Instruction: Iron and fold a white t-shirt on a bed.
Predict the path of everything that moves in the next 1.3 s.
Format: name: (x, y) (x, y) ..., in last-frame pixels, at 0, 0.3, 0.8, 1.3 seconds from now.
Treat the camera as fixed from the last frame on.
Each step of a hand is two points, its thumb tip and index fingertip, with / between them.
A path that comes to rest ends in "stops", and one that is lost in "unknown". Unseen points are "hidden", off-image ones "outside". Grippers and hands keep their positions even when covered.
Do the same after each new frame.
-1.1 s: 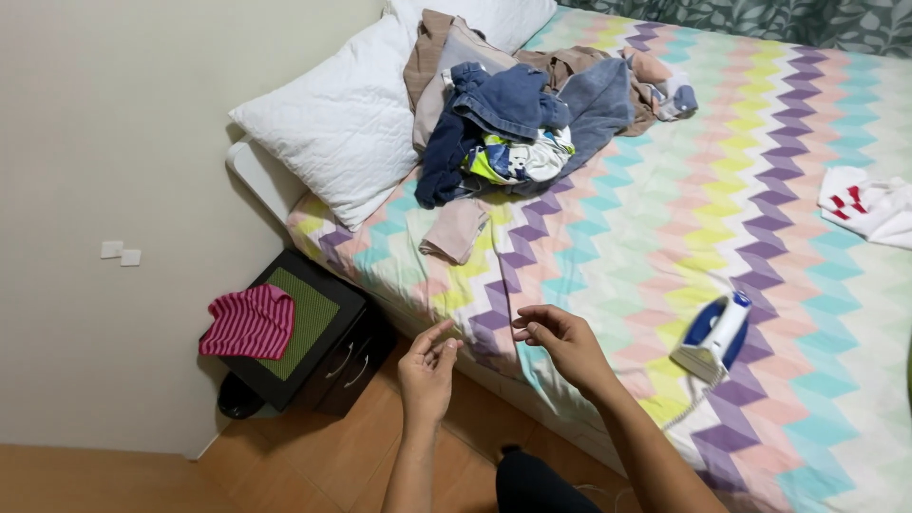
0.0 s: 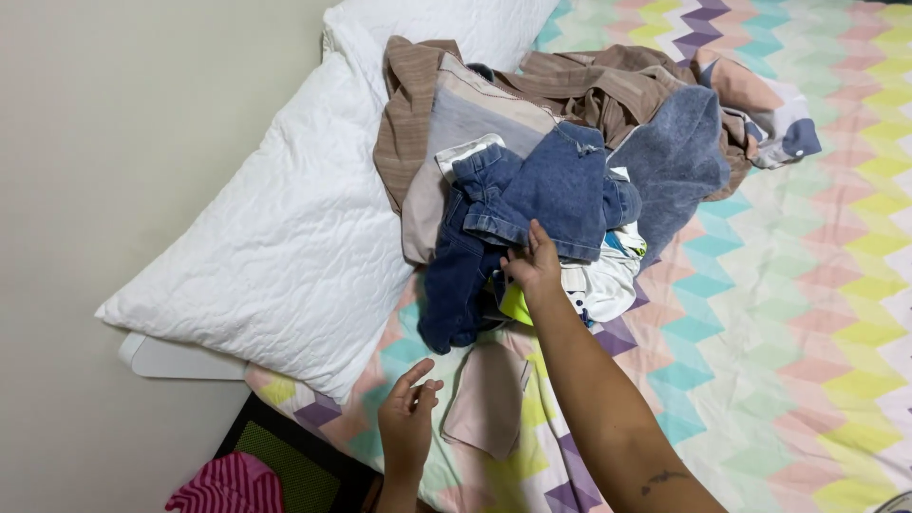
blue denim shorts: (549, 188) (567, 232) (546, 488) (734, 427)
left hand: (433, 386)/(430, 364) (440, 382)/(446, 368) (536, 402)/(544, 404) (603, 376)/(598, 346)
right hand: (534, 222)/(527, 220) (574, 270)/(558, 241) (625, 475)/(622, 475) outside

